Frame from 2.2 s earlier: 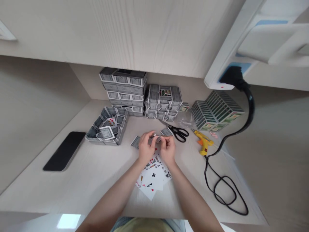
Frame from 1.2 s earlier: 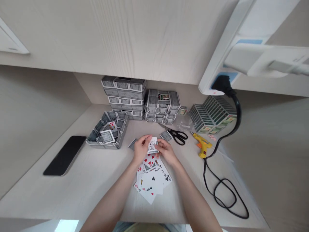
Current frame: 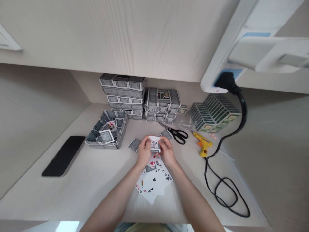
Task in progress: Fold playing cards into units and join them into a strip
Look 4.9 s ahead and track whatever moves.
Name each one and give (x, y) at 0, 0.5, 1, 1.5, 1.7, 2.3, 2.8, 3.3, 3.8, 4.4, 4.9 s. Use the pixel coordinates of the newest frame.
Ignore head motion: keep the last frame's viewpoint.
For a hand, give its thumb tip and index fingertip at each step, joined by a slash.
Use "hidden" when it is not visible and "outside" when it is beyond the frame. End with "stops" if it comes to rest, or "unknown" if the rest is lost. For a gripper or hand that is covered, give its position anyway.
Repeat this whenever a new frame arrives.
folded playing card unit: (154, 144) (154, 146) (152, 148) (153, 150) (154, 150) (153, 147) (153, 147) (155, 148) (155, 148) (153, 144) (158, 144)
left hand: (151, 140)/(154, 139) (150, 142)/(152, 141) (148, 142)/(152, 144) (151, 142)/(153, 146) (152, 141)/(152, 147) (155, 140)/(156, 141) (154, 139)/(156, 140) (155, 142)/(156, 143) (155, 140)/(155, 141) (152, 137)/(153, 138) (157, 143)/(158, 143)
right hand: (159, 141)/(159, 140) (158, 142)/(157, 142) (157, 144)/(157, 142) (156, 142)/(151, 150) (156, 143)/(153, 150) (156, 144)/(152, 145) (155, 145)/(152, 145) (156, 144)/(153, 148) (155, 144)/(154, 148) (156, 144)/(152, 144) (164, 142)/(160, 141)

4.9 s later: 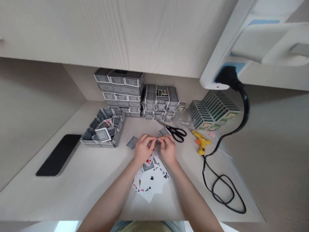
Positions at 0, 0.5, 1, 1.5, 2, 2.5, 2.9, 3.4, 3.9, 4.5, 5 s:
left hand: (155, 141)/(156, 141) (151, 140)/(152, 142) (154, 141)/(154, 141) (151, 141)/(153, 143) (152, 139)/(152, 142) (151, 136)/(153, 137) (151, 137)/(153, 138) (152, 139)/(156, 138) (151, 138)/(154, 138) (151, 137)/(153, 138) (153, 139)/(154, 133)

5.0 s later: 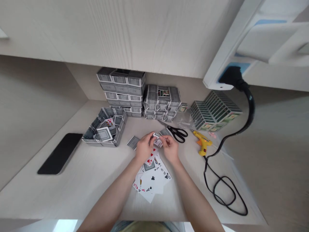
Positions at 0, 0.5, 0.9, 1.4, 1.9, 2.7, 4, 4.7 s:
left hand: (154, 138)/(155, 133) (156, 139)/(156, 137) (155, 141)/(159, 138) (153, 138)/(153, 131) (154, 138)/(154, 137) (153, 141)/(159, 140) (157, 142)/(159, 141) (150, 134)/(151, 130)

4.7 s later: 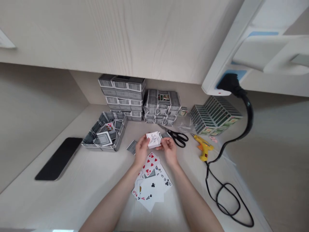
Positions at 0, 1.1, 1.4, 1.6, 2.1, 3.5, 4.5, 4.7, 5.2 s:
folded playing card unit: (154, 140) (155, 144) (157, 147) (158, 144) (157, 147) (156, 142) (160, 143) (160, 142) (161, 141)
left hand: (151, 139)/(151, 135) (154, 140)/(155, 142) (156, 144)/(157, 144) (156, 144)/(156, 143) (155, 145)/(156, 147) (151, 141)/(154, 138) (158, 149)/(158, 136) (158, 149)/(159, 136) (160, 152)/(161, 139)
right hand: (163, 139)/(163, 140) (158, 143)/(161, 146) (159, 143)/(159, 142) (163, 140)/(161, 141) (159, 143)/(158, 143) (160, 141)/(156, 140) (160, 143)/(158, 136) (160, 143)/(158, 136) (167, 136)/(167, 132)

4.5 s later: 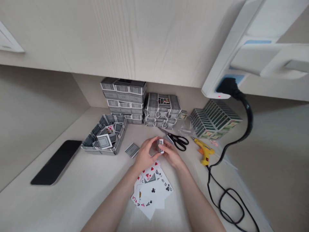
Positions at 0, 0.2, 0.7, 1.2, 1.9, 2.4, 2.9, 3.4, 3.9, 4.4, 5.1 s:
folded playing card unit: (160, 146) (160, 145) (162, 144) (162, 143) (159, 147) (160, 147) (160, 146) (159, 143) (155, 143) stops
left hand: (159, 153)/(159, 138) (158, 152)/(160, 139) (161, 156)/(162, 142) (155, 151)/(156, 138) (157, 154)/(160, 140) (162, 154)/(161, 139) (162, 152)/(161, 141) (157, 146)/(156, 140) (153, 149)/(154, 136) (155, 149)/(155, 136) (155, 151)/(155, 138)
right hand: (160, 146)/(159, 139) (161, 146)/(159, 139) (168, 139)/(168, 135) (169, 138)/(168, 134) (160, 144)/(159, 139) (161, 143)/(158, 141) (161, 143)/(161, 137) (155, 152)/(162, 133) (159, 143)/(157, 140) (158, 144)/(156, 140) (159, 144)/(156, 148)

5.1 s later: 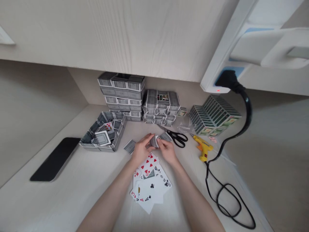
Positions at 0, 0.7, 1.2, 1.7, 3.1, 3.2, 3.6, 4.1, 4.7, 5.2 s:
red hearts playing card: (148, 164) (148, 164) (148, 164) (148, 164) (144, 164) (146, 162) (159, 142) (159, 143) (154, 151) (156, 146)
gray-backed playing card: (149, 174) (149, 174) (149, 174) (149, 174) (149, 174) (149, 174) (147, 157) (148, 155) (147, 152) (145, 142)
left hand: (154, 148)/(154, 135) (150, 146)/(155, 135) (152, 139)/(153, 140) (153, 142)/(153, 146) (139, 133)/(145, 137) (139, 133)/(145, 137) (150, 140)/(149, 143) (149, 140)/(148, 145) (146, 136)/(145, 142) (144, 137)/(143, 135)

